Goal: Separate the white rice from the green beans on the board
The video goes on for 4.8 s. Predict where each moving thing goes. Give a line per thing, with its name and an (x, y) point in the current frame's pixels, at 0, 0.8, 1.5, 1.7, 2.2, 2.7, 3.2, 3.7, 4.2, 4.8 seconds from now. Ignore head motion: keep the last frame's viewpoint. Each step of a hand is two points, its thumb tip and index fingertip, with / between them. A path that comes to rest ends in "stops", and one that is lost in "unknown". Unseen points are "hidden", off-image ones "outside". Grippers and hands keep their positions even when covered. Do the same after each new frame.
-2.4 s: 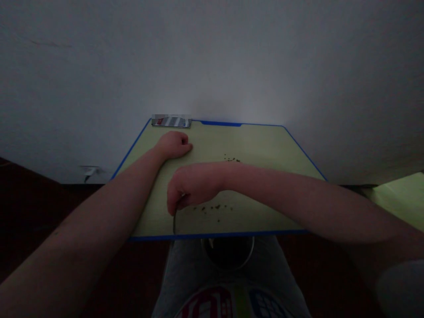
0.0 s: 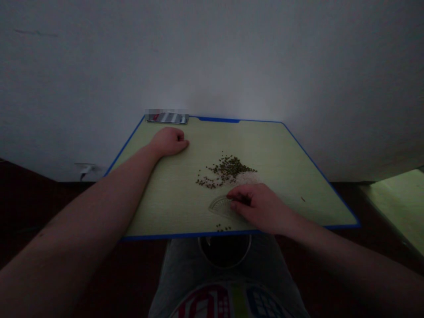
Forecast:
clear plastic protractor: (222, 206) (233, 219) (216, 226) (227, 216) (219, 219) (232, 221) (236, 224) (217, 198) (243, 192) (243, 194)
left hand: (187, 143)/(180, 146) (187, 143)/(180, 146) (187, 143)/(180, 146) (187, 143)/(179, 146) (187, 144)/(181, 146) (187, 144)/(180, 146) (187, 143)/(179, 146) (187, 142)/(178, 147) (188, 136)/(177, 144) (159, 117)/(151, 128)
right hand: (234, 204)/(228, 204) (247, 217)/(239, 220) (228, 257)/(211, 239) (248, 222)/(230, 217) (225, 208)/(215, 212) (242, 215)/(233, 216) (256, 240)/(240, 230) (230, 218)/(215, 204) (260, 214)/(243, 198) (262, 214)/(244, 200)

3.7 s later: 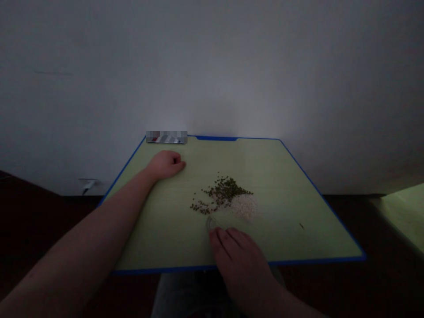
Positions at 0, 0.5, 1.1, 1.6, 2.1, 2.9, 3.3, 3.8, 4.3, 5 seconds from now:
clear plastic protractor: (211, 227) (238, 219) (237, 222) (236, 216) (230, 233) (246, 223) (207, 238) (237, 219) (226, 216) (242, 221)
left hand: (184, 164)/(175, 168) (185, 158)/(174, 166) (156, 143)/(149, 152) (156, 148)/(151, 156) (165, 149)/(160, 157) (172, 152)/(164, 159) stops
right hand: (223, 250)/(208, 234) (255, 245)/(238, 226) (256, 246)/(238, 229) (250, 237)/(235, 221) (245, 256)/(230, 241) (264, 232)/(249, 226) (220, 257)/(206, 246) (253, 234)/(238, 224) (239, 239)/(224, 224) (258, 236)/(245, 227)

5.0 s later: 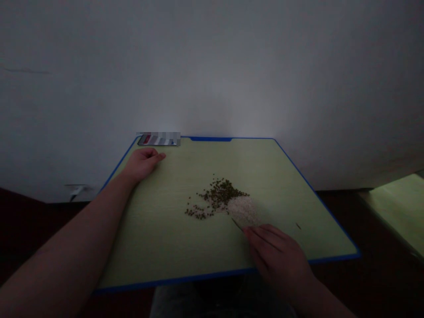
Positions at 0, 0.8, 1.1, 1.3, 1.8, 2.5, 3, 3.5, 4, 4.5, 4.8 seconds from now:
clear plastic protractor: (238, 225) (235, 226) (229, 228) (234, 220) (232, 225) (230, 224) (223, 238) (207, 231) (227, 231) (212, 233) (210, 246)
right hand: (256, 241)/(242, 232) (249, 239)/(237, 231) (245, 241)/(232, 233) (247, 234)/(234, 226) (248, 237)/(233, 230) (245, 239)/(231, 230) (241, 250)/(225, 243) (215, 254)/(204, 241) (243, 254)/(227, 241) (229, 247)/(214, 241) (226, 263)/(213, 256)

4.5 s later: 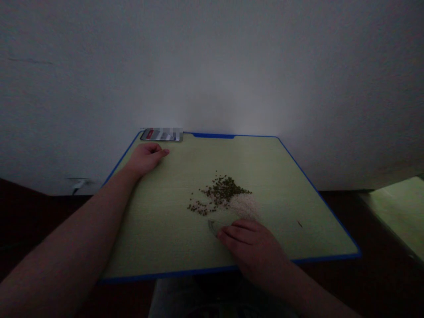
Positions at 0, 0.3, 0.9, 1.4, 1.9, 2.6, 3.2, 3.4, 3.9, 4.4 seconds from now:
clear plastic protractor: (215, 229) (213, 241) (234, 219) (212, 231) (233, 220) (224, 219) (234, 222) (233, 220) (216, 228) (226, 238)
right hand: (231, 242)/(216, 236) (228, 258)/(215, 251) (252, 238)/(235, 227) (224, 253)/(210, 240) (251, 239)/(234, 228) (234, 239)/(219, 228) (253, 241)/(237, 231) (249, 234)/(236, 225) (233, 240)/(217, 234) (242, 258)/(228, 248)

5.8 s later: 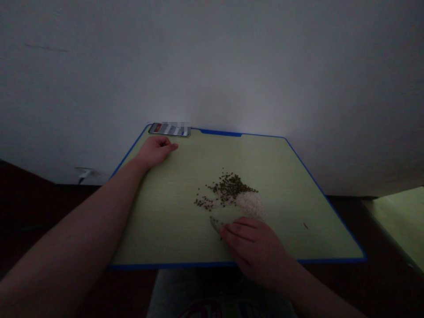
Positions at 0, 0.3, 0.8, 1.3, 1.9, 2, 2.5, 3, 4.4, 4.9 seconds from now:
clear plastic protractor: (217, 225) (216, 218) (215, 216) (215, 224) (198, 229) (202, 235) (238, 234) (234, 225) (208, 236) (206, 225)
right hand: (231, 239)/(217, 233) (229, 232)/(215, 225) (229, 230)/(216, 224) (228, 236)/(215, 230) (213, 227)/(200, 232) (219, 234)/(203, 240) (259, 234)/(245, 236) (248, 228)/(236, 222) (223, 258)/(207, 248) (221, 244)/(207, 234)

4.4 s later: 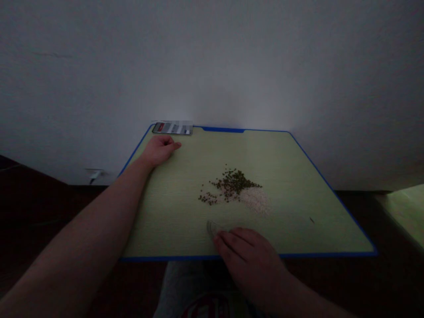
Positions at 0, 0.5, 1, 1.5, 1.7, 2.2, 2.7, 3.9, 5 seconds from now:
clear plastic protractor: (213, 231) (210, 220) (236, 215) (203, 221) (190, 207) (206, 208) (239, 218) (254, 225) (251, 223)
right hand: (228, 251)/(212, 241) (226, 238)/(212, 228) (248, 240)/(230, 226) (204, 248)/(197, 235) (186, 229)/(185, 219) (206, 230)/(201, 215) (253, 245)/(236, 228) (278, 242)/(256, 232) (272, 238)/(254, 229)

